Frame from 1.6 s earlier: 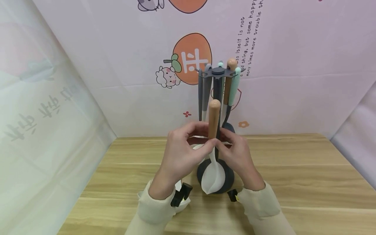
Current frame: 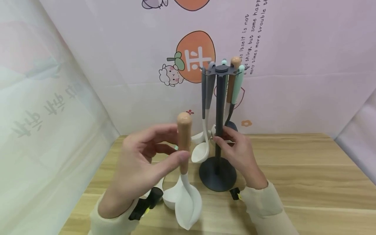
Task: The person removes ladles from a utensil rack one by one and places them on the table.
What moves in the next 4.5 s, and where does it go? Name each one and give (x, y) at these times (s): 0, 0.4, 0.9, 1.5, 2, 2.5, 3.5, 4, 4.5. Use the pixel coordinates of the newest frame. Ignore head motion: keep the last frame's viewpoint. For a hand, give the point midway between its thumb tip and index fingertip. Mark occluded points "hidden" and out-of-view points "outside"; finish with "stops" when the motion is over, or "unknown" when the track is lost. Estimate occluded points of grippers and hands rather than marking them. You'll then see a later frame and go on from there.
white ladle with wooden handle: (184, 175) (158, 164) (140, 152) (135, 155) (140, 155) (145, 156) (146, 168) (146, 170) (143, 173)
left hand: (190, 143) (159, 130) (150, 123) (148, 125) (154, 126) (162, 128) (174, 143) stops

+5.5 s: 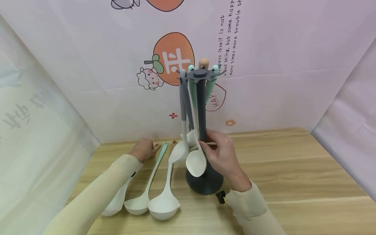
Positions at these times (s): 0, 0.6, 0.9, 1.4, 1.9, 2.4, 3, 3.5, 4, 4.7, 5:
cream ladle with dark gray handle: (193, 129) (193, 129) (193, 129) (193, 129) (193, 129) (194, 131) (195, 131) (194, 130) (192, 130) (188, 138) (185, 142)
left hand: (158, 151) (157, 152) (159, 144) (168, 115) (182, 104) (191, 106) (193, 106) (189, 104) (186, 104) (184, 112) (181, 117)

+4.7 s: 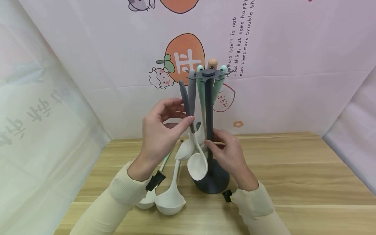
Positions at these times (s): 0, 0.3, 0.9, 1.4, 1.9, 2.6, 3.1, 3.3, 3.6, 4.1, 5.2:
cream ladle with dark gray handle: (193, 133) (190, 136) (176, 143) (159, 146) (135, 151) (110, 148) (102, 164) (103, 167) (107, 168) (117, 167) hidden
left hand: (192, 110) (189, 115) (175, 124) (156, 128) (134, 131) (110, 131) (111, 143) (115, 145) (122, 144) (136, 146) unknown

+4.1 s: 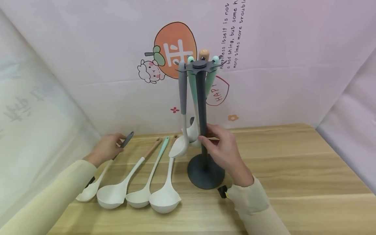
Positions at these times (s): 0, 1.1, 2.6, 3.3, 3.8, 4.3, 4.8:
black ladle with mint handle: (209, 88) (209, 88) (209, 88) (207, 106) (205, 107) (214, 106) (235, 110)
right hand: (203, 132) (203, 133) (226, 125) (224, 117) (227, 117) (235, 116) (254, 117)

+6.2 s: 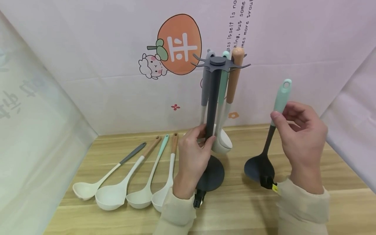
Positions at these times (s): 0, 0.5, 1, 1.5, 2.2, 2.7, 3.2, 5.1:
black ladle with mint handle: (271, 131) (263, 143) (254, 161) (247, 164) (239, 168) (239, 173) (239, 174) (241, 179)
right hand: (282, 109) (278, 117) (262, 127) (252, 131) (237, 141) (237, 149) (239, 150) unknown

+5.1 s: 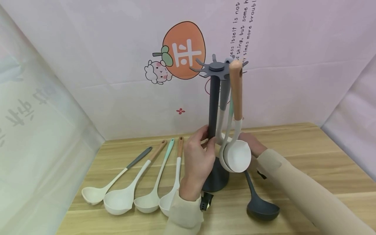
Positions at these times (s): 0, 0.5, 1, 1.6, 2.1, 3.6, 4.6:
white ladle with wooden handle: (239, 121) (239, 121) (239, 121) (239, 121) (237, 118) (241, 121) (261, 124)

